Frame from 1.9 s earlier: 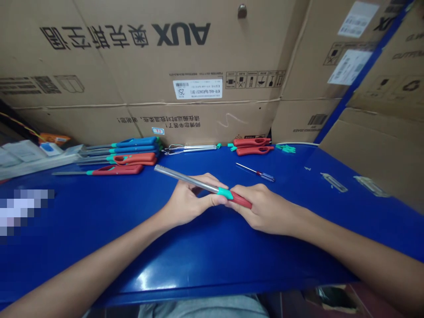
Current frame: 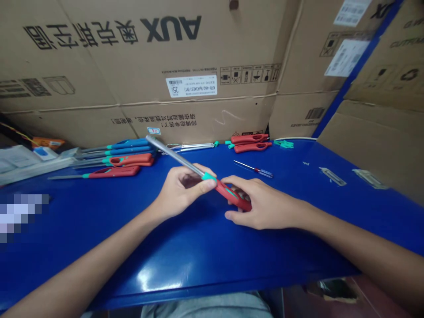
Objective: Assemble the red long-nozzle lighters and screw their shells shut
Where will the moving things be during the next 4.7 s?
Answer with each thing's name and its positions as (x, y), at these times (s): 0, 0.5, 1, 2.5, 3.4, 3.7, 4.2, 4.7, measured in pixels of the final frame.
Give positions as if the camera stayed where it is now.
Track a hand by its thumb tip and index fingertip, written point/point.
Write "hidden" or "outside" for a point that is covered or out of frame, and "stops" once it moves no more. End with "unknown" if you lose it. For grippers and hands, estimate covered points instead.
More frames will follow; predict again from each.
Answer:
red long-nozzle lighter: (216, 184) (209, 181) (206, 181) (179, 164) (182, 176) (183, 220) (198, 202) (196, 185)
left hand: (218, 184)/(214, 180) (215, 185)/(215, 178) (214, 186)/(213, 183) (197, 163)/(197, 164) (213, 186)/(213, 169) (220, 216)/(226, 184) (200, 182)/(202, 178) (213, 201)/(214, 184)
right hand: (227, 216)/(220, 194) (222, 200)/(230, 203) (220, 203)/(229, 204) (230, 182)/(227, 169) (226, 190)/(227, 174) (227, 198)/(219, 184) (236, 193)/(229, 182) (230, 200)/(224, 179)

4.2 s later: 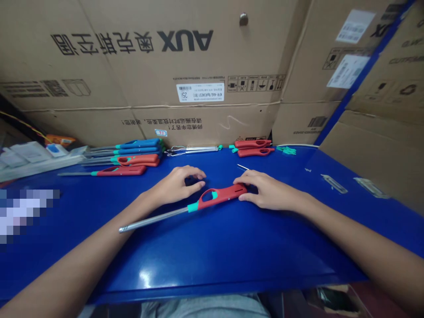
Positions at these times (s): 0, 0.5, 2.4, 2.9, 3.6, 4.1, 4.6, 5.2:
red long-nozzle lighter: (202, 203) (201, 187) (200, 193) (199, 194) (201, 203) (201, 208) (197, 207) (194, 207)
small metal screw: hidden hidden (320, 171) hidden hidden hidden (229, 199) (230, 200)
left hand: (205, 184)/(207, 180) (217, 203)/(218, 187) (217, 200)/(217, 190) (217, 199)/(217, 190) (220, 212)/(214, 202) (224, 215)/(220, 208) (228, 213)/(225, 204) (227, 213)/(223, 203)
right hand: (240, 197)/(232, 186) (233, 202)/(229, 182) (308, 167)/(309, 167) unknown

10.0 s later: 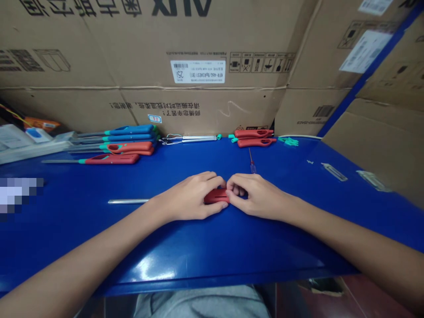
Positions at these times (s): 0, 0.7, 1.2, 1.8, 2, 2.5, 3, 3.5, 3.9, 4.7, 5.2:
left hand: (224, 203)/(222, 194) (224, 203)/(220, 196) (228, 204)/(222, 196) (229, 205)/(225, 196) (228, 205)/(223, 197) (231, 207)/(225, 200) (234, 210)/(224, 201) (233, 209)/(228, 197) (231, 208)/(234, 197) stops
right hand: (231, 194)/(231, 196) (232, 194)/(232, 197) (230, 189)/(235, 197) (232, 192)/(240, 197) (236, 194)/(239, 199) (234, 192)/(238, 198) (234, 193)/(238, 198) (250, 172)/(245, 174) (257, 170)/(250, 171) (251, 155)/(257, 147) (250, 158)/(255, 147)

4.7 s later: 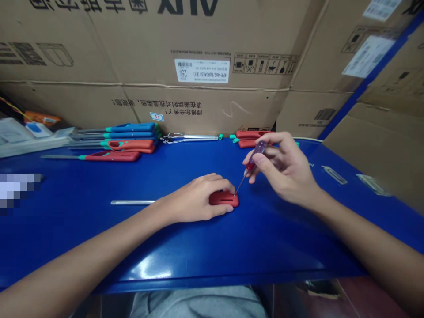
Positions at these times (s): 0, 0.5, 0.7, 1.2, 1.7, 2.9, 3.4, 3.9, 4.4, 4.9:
purple-handled screwdriver: (249, 167) (249, 167) (248, 167) (242, 167) (238, 171) (238, 174) (236, 175) (239, 174) (242, 172) (242, 172)
right hand: (254, 156)/(260, 147) (253, 158)/(259, 148) (251, 160)/(257, 150) (242, 173)/(238, 152) (234, 180)/(235, 170) (225, 188)/(239, 184) (231, 188)/(235, 186) (232, 189)/(237, 188) (231, 188)/(233, 186) (232, 189)/(238, 188)

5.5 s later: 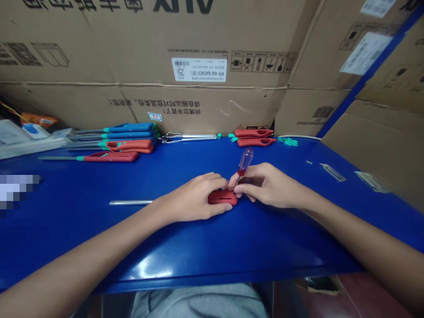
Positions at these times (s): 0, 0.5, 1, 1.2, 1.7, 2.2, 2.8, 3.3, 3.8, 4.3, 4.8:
red long-nozzle lighter: (191, 201) (191, 200) (191, 200) (207, 194) (191, 201) (190, 227) (190, 229) (193, 231) (192, 233) (193, 237) (191, 238)
purple-handled screwdriver: (241, 172) (244, 170) (243, 170) (240, 168) (253, 178) (236, 173) (244, 176) (249, 177) (244, 180) (253, 183) (253, 186)
left hand: (230, 207)/(231, 196) (230, 207)/(226, 198) (233, 211)/(237, 182) (239, 199)/(237, 170) (257, 185)/(243, 172) (238, 176)/(232, 175) (255, 190)/(242, 185) (256, 185)/(255, 179) (257, 191)/(248, 187) (257, 192)/(251, 178) (265, 200)/(256, 191)
right hand: (234, 189)/(230, 192) (229, 187)/(237, 191) (219, 186)/(245, 192) (220, 187)/(245, 192) (235, 199)/(248, 204) (234, 197)/(248, 201) (237, 197)/(248, 202) (247, 202)/(247, 201) (243, 200)/(249, 199) (248, 205)/(262, 208) (238, 204)/(251, 207)

